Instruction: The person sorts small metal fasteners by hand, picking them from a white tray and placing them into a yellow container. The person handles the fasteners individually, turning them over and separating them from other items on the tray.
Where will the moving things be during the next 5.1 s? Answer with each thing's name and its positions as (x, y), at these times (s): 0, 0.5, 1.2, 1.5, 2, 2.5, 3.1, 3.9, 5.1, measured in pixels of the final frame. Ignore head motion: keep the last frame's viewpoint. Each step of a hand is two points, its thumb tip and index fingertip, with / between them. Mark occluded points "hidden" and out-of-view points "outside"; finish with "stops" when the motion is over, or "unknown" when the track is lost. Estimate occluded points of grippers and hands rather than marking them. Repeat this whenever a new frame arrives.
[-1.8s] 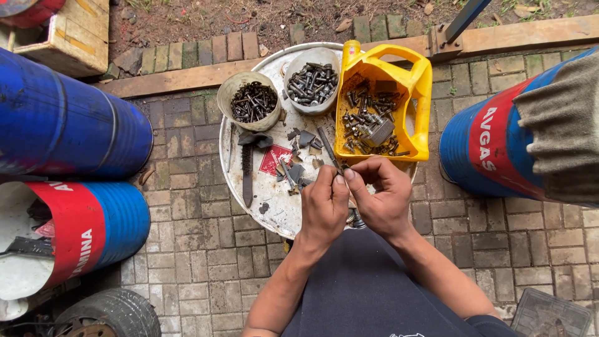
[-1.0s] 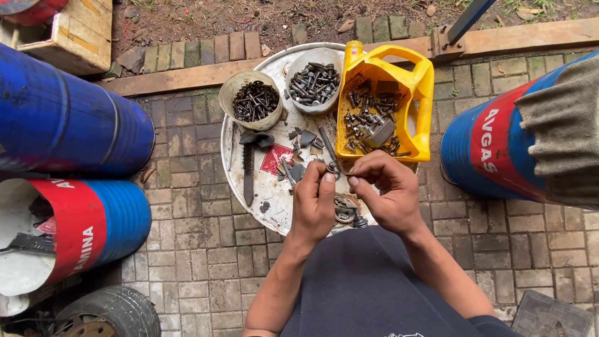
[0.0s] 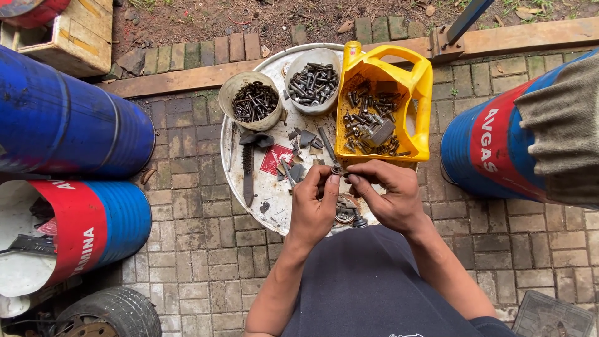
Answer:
small metal bolt: (336, 170) (343, 174) (340, 174) (343, 174) (348, 180) (352, 189) (354, 196) (354, 203) (296, 212)
small grey piece of sandpaper: (346, 176) (349, 173) (342, 168) (344, 168) (350, 175) (355, 186) (358, 194) (359, 200) (308, 212)
left hand: (331, 174)/(340, 177) (342, 179)/(351, 185) (338, 178)/(349, 184) (339, 179)/(348, 186) (342, 184)/(352, 192) (347, 194)/(356, 201) (351, 202)/(360, 209) (351, 208)/(361, 214) (295, 213)/(299, 205)
right hand: (353, 174)/(346, 171) (353, 170)/(351, 166) (347, 166)/(346, 166) (352, 167)/(352, 167) (353, 171)/(355, 173) (358, 185)/(361, 187) (363, 192)/(366, 194) (363, 201)/(366, 202) (306, 212)/(311, 212)

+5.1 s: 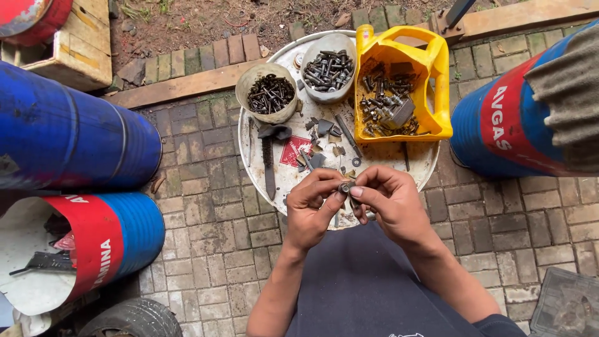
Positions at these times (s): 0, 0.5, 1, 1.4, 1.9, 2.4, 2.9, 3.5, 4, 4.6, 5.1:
small metal bolt: (344, 187) (316, 194) (309, 186) (305, 174) (306, 178) (307, 178) (309, 177) (313, 175) (320, 175) (317, 167) (319, 169)
small grey piece of sandpaper: (352, 189) (324, 194) (316, 195) (317, 184) (316, 186) (316, 187) (317, 186) (322, 181) stops
left hand: (344, 189)/(348, 180) (317, 198)/(319, 192) (305, 186)/(308, 185) (302, 174)/(305, 174) (303, 180)/(306, 177) (304, 179)/(308, 176) (307, 178)/(311, 178) (308, 178)/(314, 177) (312, 175)/(319, 176) (312, 168)/(316, 168) (314, 171)/(318, 171)
right hand: (351, 189)/(354, 190) (323, 191)/(327, 193) (315, 188)/(317, 193) (318, 176)/(320, 181) (315, 177)/(319, 182) (314, 177)/(318, 182) (315, 176)/(318, 180) (320, 171)/(323, 176) (323, 163)/(326, 169) (323, 166)/(326, 171) (326, 169)/(328, 174)

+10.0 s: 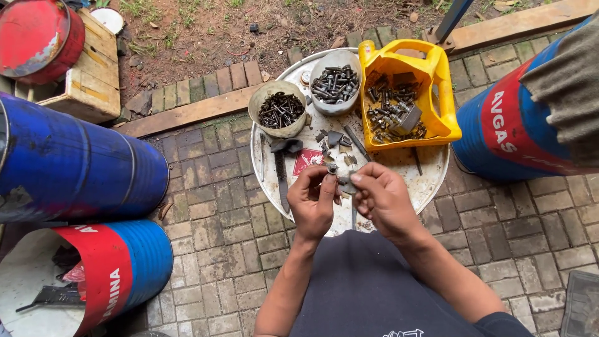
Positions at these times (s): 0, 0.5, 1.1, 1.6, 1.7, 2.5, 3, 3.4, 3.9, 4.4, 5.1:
small metal bolt: (332, 168) (338, 178) (342, 185) (339, 189) (340, 189) (343, 184) (340, 184) (342, 192) (348, 198) (337, 196) (339, 196)
small grey piece of sandpaper: (347, 183) (348, 184) (352, 184) (353, 196) (350, 195) (358, 179) (349, 188) (350, 192) (359, 198) (350, 193) (346, 192)
left hand: (328, 174)/(332, 175) (333, 181)/(336, 181) (341, 189)/(343, 186) (340, 189)/(339, 187) (340, 189)/(339, 187) (341, 185)/(339, 182) (341, 186)/(334, 184) (342, 192)/(336, 188) (346, 202)/(349, 196) (335, 196)/(339, 196) (334, 194)/(342, 196)
right hand: (354, 175)/(356, 181) (353, 174)/(354, 177) (356, 178)/(357, 182) (354, 194)/(357, 195) (351, 192)/(353, 197) (360, 172)/(359, 183) (343, 194)/(346, 181) (344, 197)/(344, 185) (350, 200)/(347, 196) stops

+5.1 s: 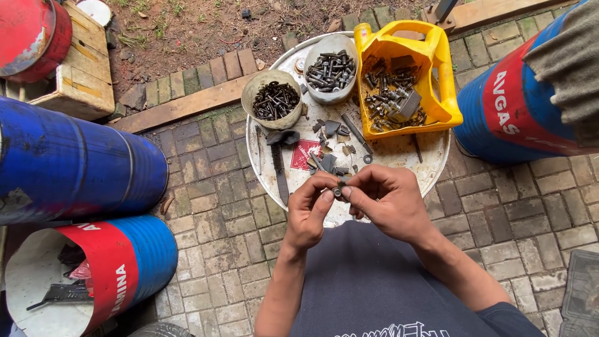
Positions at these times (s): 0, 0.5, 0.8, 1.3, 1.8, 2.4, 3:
small metal bolt: (336, 192) (340, 189) (345, 191) (371, 182) (403, 166) (389, 146) (390, 141)
small grey piece of sandpaper: (343, 187) (348, 183) (353, 189) (378, 186) (405, 159) (395, 151) (405, 141)
left hand: (330, 190)/(339, 191) (333, 187)/(341, 186) (338, 189)/(345, 188) (364, 182)/(370, 182) (397, 165)/(404, 165) (381, 149)/(387, 147) (384, 141)/(392, 139)
right hand: (346, 192)/(345, 192) (350, 188)/(349, 186) (355, 189)/(355, 189) (379, 179)/(380, 179) (407, 153)/(409, 151) (397, 149)/(398, 148) (406, 143)/(409, 141)

